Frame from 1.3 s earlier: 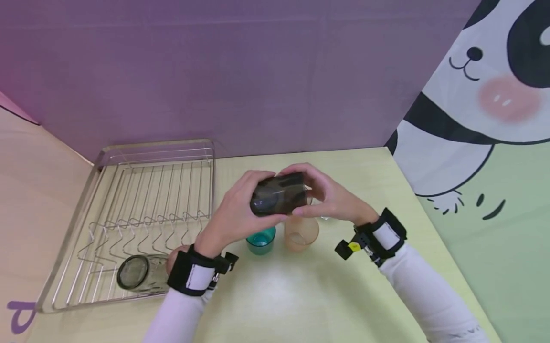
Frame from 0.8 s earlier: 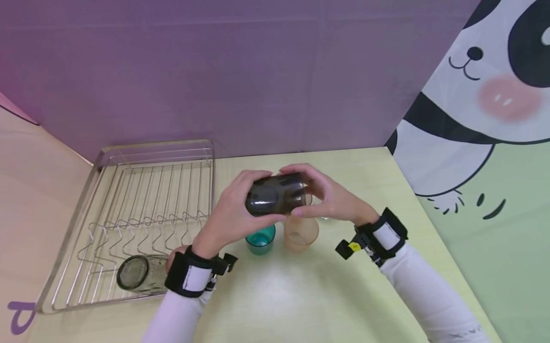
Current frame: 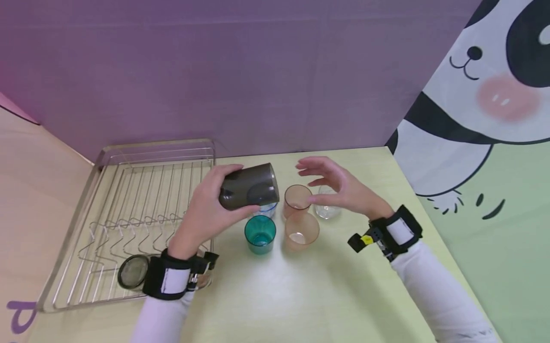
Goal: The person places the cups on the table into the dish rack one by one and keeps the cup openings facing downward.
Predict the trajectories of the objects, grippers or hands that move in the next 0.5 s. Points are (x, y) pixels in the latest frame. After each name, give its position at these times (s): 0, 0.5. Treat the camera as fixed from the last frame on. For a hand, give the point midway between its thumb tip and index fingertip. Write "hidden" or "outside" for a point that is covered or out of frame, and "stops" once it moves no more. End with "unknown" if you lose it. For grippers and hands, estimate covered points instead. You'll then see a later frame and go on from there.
dark smoky gray cup: (249, 187) (225, 182)
left hand: (251, 188) (227, 185)
right hand: (305, 180) (321, 179)

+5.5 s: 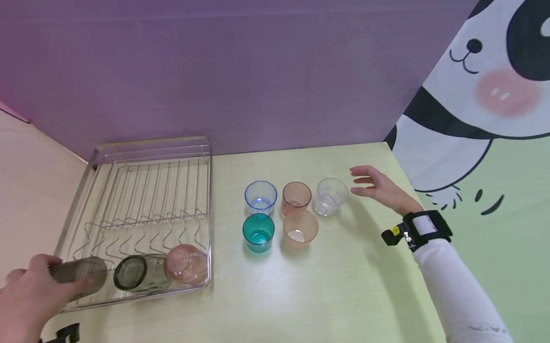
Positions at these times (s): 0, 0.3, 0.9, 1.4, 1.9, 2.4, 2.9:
dark smoky gray cup: (80, 275) (86, 277) (96, 278) stops
left hand: (74, 277) (82, 278) (99, 274) (106, 273) (107, 270) (112, 267) unknown

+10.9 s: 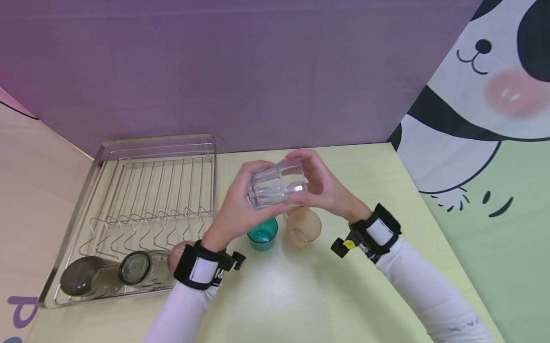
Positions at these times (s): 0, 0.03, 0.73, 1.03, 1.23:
clear faceted glass: (278, 185) (277, 185) (266, 179) (246, 173) hidden
left hand: (280, 185) (280, 186) (268, 182) (250, 175) unknown
right hand: (289, 175) (289, 175) (285, 169) (295, 164) unknown

